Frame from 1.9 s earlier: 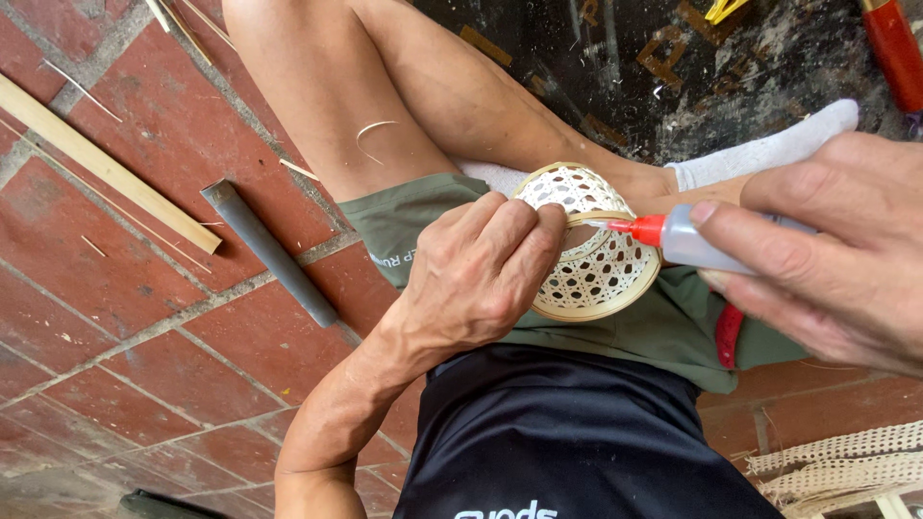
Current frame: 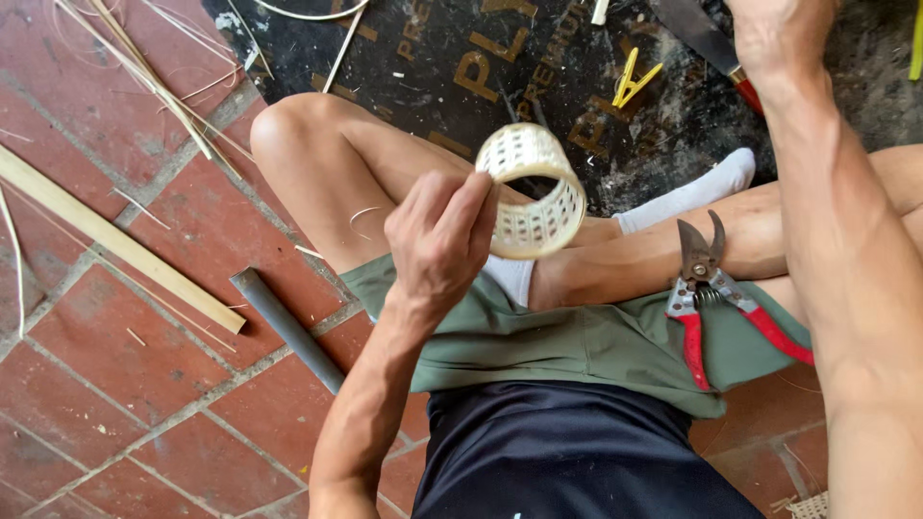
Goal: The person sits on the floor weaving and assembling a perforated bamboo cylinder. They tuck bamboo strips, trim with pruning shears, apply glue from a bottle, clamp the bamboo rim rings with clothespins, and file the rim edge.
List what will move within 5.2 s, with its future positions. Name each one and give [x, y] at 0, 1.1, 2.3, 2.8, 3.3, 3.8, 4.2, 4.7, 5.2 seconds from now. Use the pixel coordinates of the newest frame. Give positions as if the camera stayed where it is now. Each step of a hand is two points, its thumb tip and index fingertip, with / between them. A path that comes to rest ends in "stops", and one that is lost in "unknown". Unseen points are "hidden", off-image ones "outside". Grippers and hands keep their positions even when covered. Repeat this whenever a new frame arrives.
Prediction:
perforated woven bamboo cylinder: [531, 190] [517, 247] [558, 360] [559, 364] [559, 365] [555, 357] stops
yellow clothespin: [632, 82] [530, 223] [504, 403] [501, 402] [507, 414] [503, 407] [508, 408] stops
left hand: [491, 190]/[487, 181] [515, 231]/[503, 212] [527, 347]/[528, 330] [526, 355]/[526, 328] [535, 354]/[545, 307] [526, 345]/[538, 306] [523, 351]/[541, 316] [506, 373]/[507, 336] [511, 362]/[520, 324]

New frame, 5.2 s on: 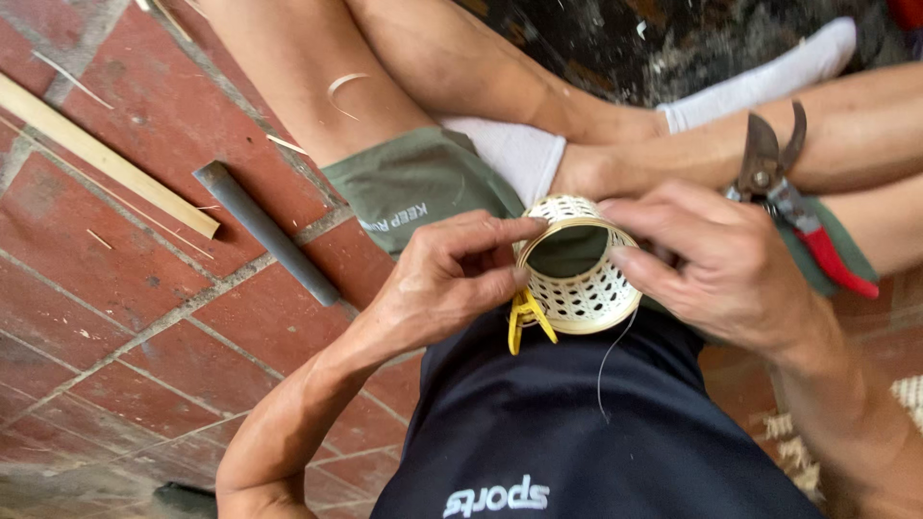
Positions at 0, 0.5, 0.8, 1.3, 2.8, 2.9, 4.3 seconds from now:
perforated woven bamboo cylinder: [577, 267] [597, 277] [589, 277] [587, 277] [602, 238] [601, 240] [604, 281]
yellow clothespin: [526, 319] [543, 325] [546, 353] [557, 388] [516, 258] [515, 261] [531, 340]
left hand: [526, 271]/[539, 228] [557, 268]/[557, 214] [557, 289]/[558, 244] [578, 342]/[576, 311] [560, 197]/[584, 171] [556, 198]/[581, 173] [565, 277]/[570, 263]
right hand: [619, 258]/[612, 212] [603, 236]/[587, 212] [611, 270]/[601, 245] [640, 341]/[640, 312] [611, 185]/[624, 168] [607, 186]/[627, 172] [611, 264]/[618, 256]

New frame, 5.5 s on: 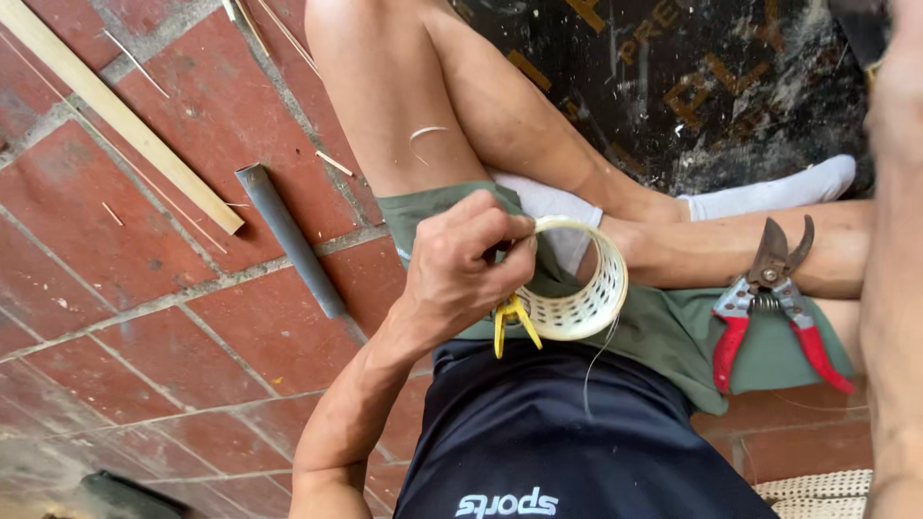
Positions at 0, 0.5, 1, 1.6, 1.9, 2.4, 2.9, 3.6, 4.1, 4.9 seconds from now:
perforated woven bamboo cylinder: [570, 280] [566, 320] [563, 315] [581, 355] [576, 352] [572, 341] [572, 334] [613, 295] [651, 277] [638, 229]
yellow clothespin: [512, 321] [516, 359] [508, 352] [533, 410] [527, 412] [520, 395] [511, 350] [534, 315] [548, 288] [541, 262]
purple clothespin: hidden hidden hidden [602, 348] [600, 357] [591, 330] [596, 289] [641, 242] [675, 201] [638, 135]
left hand: [527, 239]/[527, 230] [535, 285]/[529, 274] [534, 299]/[542, 271] [564, 354]/[587, 316] [560, 354]/[583, 318] [537, 339]/[556, 305] [524, 385]/[554, 266] [582, 371]/[588, 228] [625, 359]/[634, 189] [622, 329]/[592, 145]

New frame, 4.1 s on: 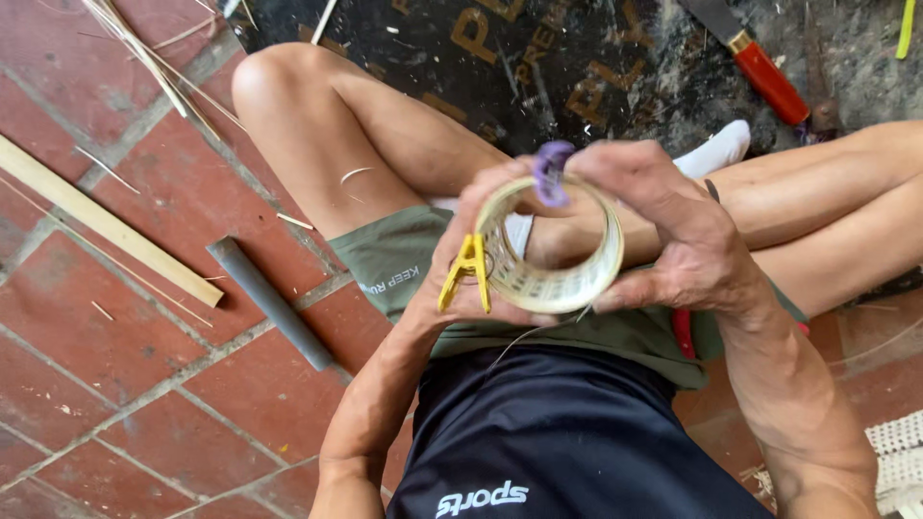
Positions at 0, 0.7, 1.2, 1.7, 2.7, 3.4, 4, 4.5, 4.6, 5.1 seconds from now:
perforated woven bamboo cylinder: [551, 242] [536, 205] [548, 219] [546, 264] [559, 281] [540, 255] [543, 252] [541, 246] [541, 246] [559, 226]
glue bottle with red cap: hidden hidden hidden [714, 213] [703, 257] [763, 295] [765, 294] [761, 292] [759, 291] [704, 341]
yellow clothespin: [466, 271] [462, 253] [487, 284] [467, 322] [488, 332] [476, 330] [486, 329] [498, 332] stops
purple clothespin: [551, 172] [511, 126] [546, 160] [535, 218] [560, 232] [533, 213] [542, 205] [551, 208] [551, 208] [561, 210]
left hand: [559, 325]/[514, 169] [551, 299]/[476, 142] [559, 313]/[462, 167] [550, 348]/[469, 228] [558, 360]/[499, 224] [559, 320]/[471, 208] [552, 321]/[473, 206] [560, 290]/[474, 212] [563, 282]/[474, 211] [565, 257]/[476, 204]
right hand: [594, 312]/[586, 167] outside outside [740, 269]/[768, 172] [686, 293]/[702, 210] [736, 329]/[759, 247] [740, 325]/[757, 249] [739, 321]/[760, 254] [736, 320]/[764, 251] [680, 378]/[701, 302]

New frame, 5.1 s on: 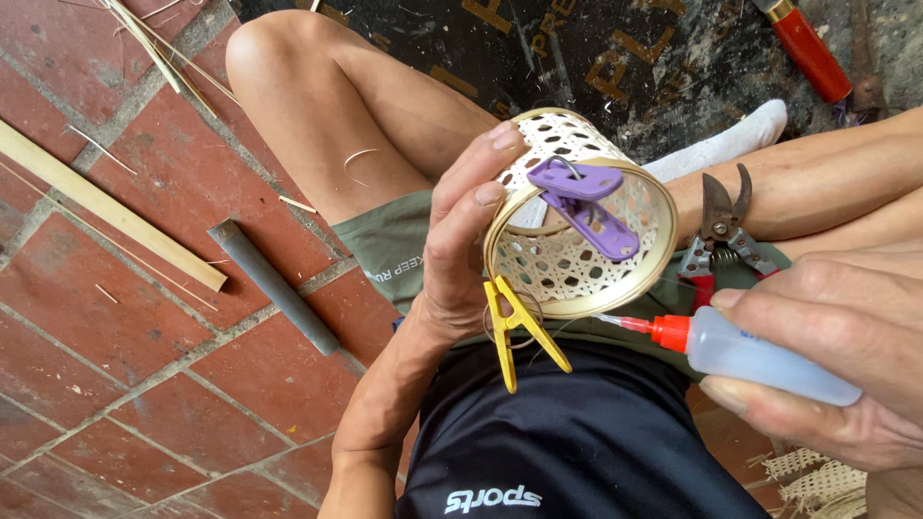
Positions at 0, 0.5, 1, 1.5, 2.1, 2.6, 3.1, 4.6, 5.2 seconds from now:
perforated woven bamboo cylinder: [580, 216] [593, 222] [604, 227] [611, 225] [613, 234] [614, 232] [614, 230] [550, 60] [596, 128]
glue bottle with red cap: [753, 356] [753, 355] [767, 353] [731, 282] [727, 276] [734, 278] [729, 278] hidden hidden
yellow clothespin: [516, 327] [523, 325] [537, 309] [572, 317] [573, 322] [568, 317] [576, 318] hidden [531, 160]
purple clothespin: [583, 199] [603, 198] [620, 179] [654, 182] [658, 190] [656, 182] [663, 189] outside [638, 26]
left hand: [583, 248]/[491, 193] [598, 265]/[513, 184] [596, 307]/[531, 174] [618, 294]/[552, 185] [619, 302]/[557, 188] [620, 311]/[556, 183] [623, 291]/[555, 182] [435, 69]/[558, 22] [588, 210]/[559, 54]
right hand: [704, 380]/[732, 300] [707, 381]/[726, 302] [706, 371]/[721, 284] [683, 300]/[746, 222] [671, 290]/[726, 206] [675, 292]/[734, 210] [676, 296]/[726, 222] unknown

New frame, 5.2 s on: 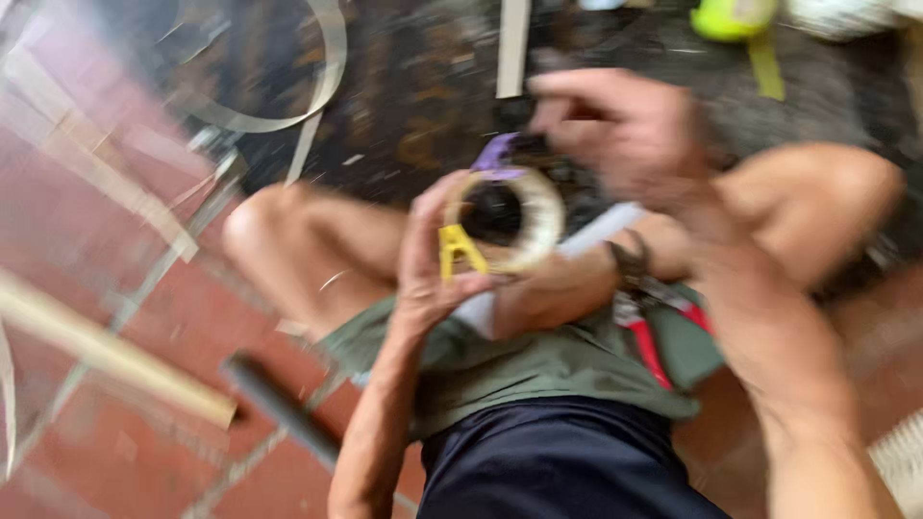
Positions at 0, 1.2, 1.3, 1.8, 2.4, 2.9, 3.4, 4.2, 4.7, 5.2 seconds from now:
perforated woven bamboo cylinder: [502, 219] [431, 59] [431, 59] [461, 142] [492, 203] [506, 177] [498, 173] [526, 199] [580, 221] [540, 206]
yellow clothespin: [460, 251] [413, 95] [413, 95] [477, 221] [428, 216] [433, 142] [432, 120] [520, 116] [690, 146] [640, 184]
purple clothespin: [498, 154] [395, 2] [395, 2] [458, 160] [478, 239] [492, 176] [477, 151] [449, 106] [543, 122] [515, 117]
left hand: [510, 279]/[457, 178] [395, 157]/[381, 139] [395, 150]/[391, 135] [404, 149]/[437, 133] [516, 261]/[436, 157] [483, 265]/[450, 193] [463, 255]/[449, 227] [488, 287]/[486, 267] [484, 276]/[493, 282] [495, 265]/[516, 235]
right hand: [570, 112]/[556, 86] [498, 36]/[511, 23] [463, 31]/[478, 3] [502, 134]/[493, 110] [557, 169]/[552, 158] [570, 179]/[582, 165] [558, 209]/[575, 186] [605, 226]/[566, 150] [616, 210]/[572, 179] [588, 212]/[558, 174]

